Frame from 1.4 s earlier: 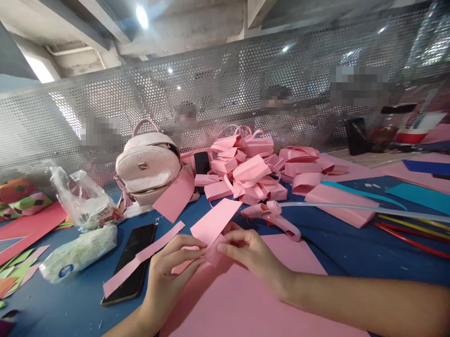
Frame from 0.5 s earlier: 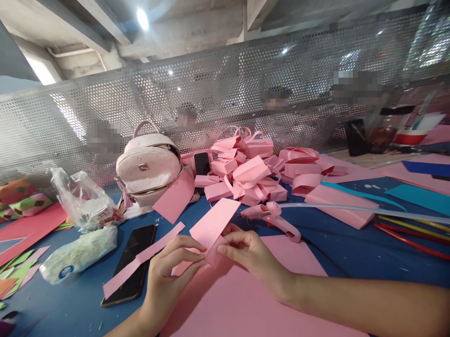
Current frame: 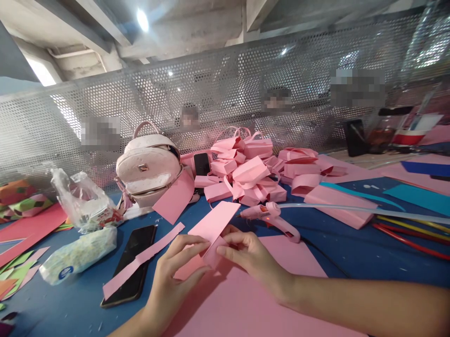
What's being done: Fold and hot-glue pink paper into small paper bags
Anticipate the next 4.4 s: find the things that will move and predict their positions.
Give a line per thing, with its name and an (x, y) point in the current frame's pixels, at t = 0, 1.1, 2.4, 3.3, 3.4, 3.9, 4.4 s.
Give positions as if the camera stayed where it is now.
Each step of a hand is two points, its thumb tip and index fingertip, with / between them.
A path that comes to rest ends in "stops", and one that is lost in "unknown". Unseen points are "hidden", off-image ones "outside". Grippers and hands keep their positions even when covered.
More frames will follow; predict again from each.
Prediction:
folded pink paper bag: (214, 230) (214, 231) (207, 243) (202, 261) (202, 260) (202, 254) (217, 243)
left hand: (209, 264)/(212, 246) (216, 269)/(217, 242) (195, 255)/(208, 231) (204, 275)/(207, 286) (202, 274)/(208, 285) (200, 267)/(205, 276) (208, 267)/(216, 261)
right hand: (214, 245)/(215, 254) (215, 247)/(215, 249) (220, 260)/(224, 273) (217, 293)/(213, 301) (217, 294)/(214, 302) (215, 286)/(214, 292) (212, 263)/(209, 264)

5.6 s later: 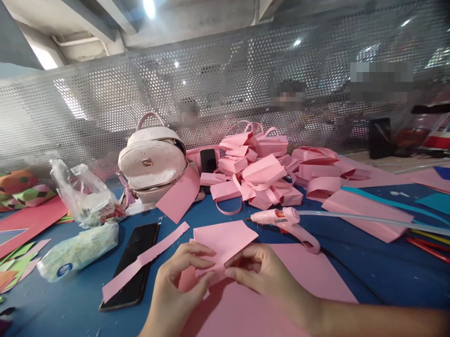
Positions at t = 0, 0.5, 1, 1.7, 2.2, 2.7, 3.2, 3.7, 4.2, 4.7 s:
folded pink paper bag: (224, 246) (225, 242) (225, 242) (226, 242) (227, 241) (227, 240) (227, 239) (228, 240) (233, 244) (233, 244)
right hand: (222, 271)/(221, 269) (223, 266)/(221, 266) (222, 270)/(220, 271) (222, 269)/(217, 260) (222, 269)/(218, 261) (222, 265)/(218, 256) (223, 267)/(218, 255) (219, 281)/(213, 274) (220, 282)/(228, 294) (219, 276)/(210, 285)

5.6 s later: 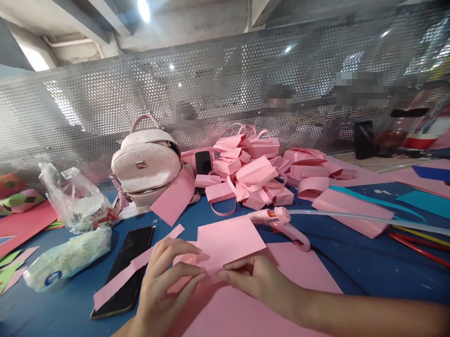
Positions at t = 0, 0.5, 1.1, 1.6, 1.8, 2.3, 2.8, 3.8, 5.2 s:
folded pink paper bag: (229, 244) (228, 245) (227, 254) (225, 249) (226, 249) (226, 245) (223, 244) (220, 243) (221, 238)
left hand: (199, 267)/(205, 275) (198, 266)/(205, 271) (210, 283)/(218, 279) (205, 273)/(204, 276) (207, 277)/(211, 268) (201, 268)/(198, 277) (200, 269)/(199, 283) (202, 272)/(200, 276) (191, 263)/(200, 270)
right hand: (215, 273)/(222, 294) (215, 275)/(232, 295) (214, 299)/(218, 296) (212, 289)/(236, 298) (213, 280)/(243, 292) (214, 276)/(240, 294) (217, 277)/(241, 294) (219, 271)/(235, 285) (219, 262)/(224, 275)

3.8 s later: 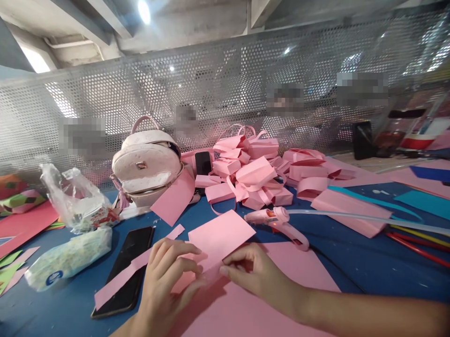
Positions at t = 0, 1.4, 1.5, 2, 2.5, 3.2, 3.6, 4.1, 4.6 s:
folded pink paper bag: (219, 242) (221, 238) (221, 238) (220, 239) (220, 239) (219, 241) (219, 242) (218, 244) (220, 233)
left hand: (202, 270)/(199, 275) (191, 262)/(200, 269) (191, 262)/(202, 268) (197, 266)/(205, 275) (201, 265)/(208, 279) (197, 266)/(205, 272) (201, 267)/(207, 276) (199, 263)/(206, 274) (213, 275)/(217, 286)
right hand: (218, 270)/(234, 284) (219, 261)/(223, 274) (218, 261)/(224, 274) (217, 268)/(229, 284) (218, 269)/(230, 287) (216, 272)/(217, 287) (214, 275)/(238, 291) (214, 276)/(241, 290) (221, 248)/(221, 256)

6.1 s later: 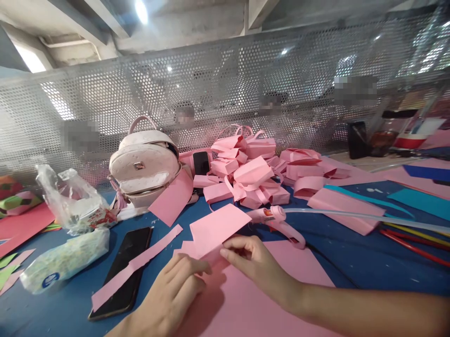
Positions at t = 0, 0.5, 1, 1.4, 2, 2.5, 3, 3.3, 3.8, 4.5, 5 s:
left hand: (192, 285)/(206, 296) (193, 272)/(188, 297) (193, 275)/(209, 278) (198, 279)/(213, 275) (206, 286)/(194, 298) (206, 280)/(208, 289) (207, 286)/(207, 297) (207, 281)/(212, 290) (205, 285)/(208, 295) (210, 307)/(210, 317) (208, 302)/(210, 310)

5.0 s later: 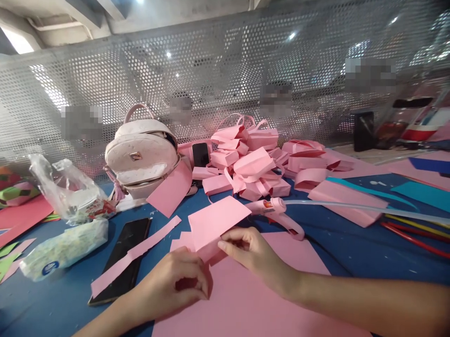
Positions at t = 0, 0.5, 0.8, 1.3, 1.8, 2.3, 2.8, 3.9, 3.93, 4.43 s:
folded pink paper bag: (217, 224) (214, 224) (214, 226) (216, 229) (219, 234) (219, 232) (224, 226) (226, 233) stops
left hand: (206, 290)/(207, 298) (211, 296)/(210, 310) (215, 327)/(208, 336) (231, 336)/outside outside outside (240, 284)/(244, 290) (233, 299)/(242, 311) (234, 298)/(242, 312) (236, 299)/(226, 306)
right hand: (216, 242)/(217, 252) (217, 242)/(221, 255) (217, 242)/(223, 257) (217, 247)/(219, 256) (220, 252)/(221, 259) (221, 247)/(223, 259) (226, 235)/(229, 249) (227, 239)/(239, 255) (226, 239)/(239, 254) (226, 239)/(229, 250)

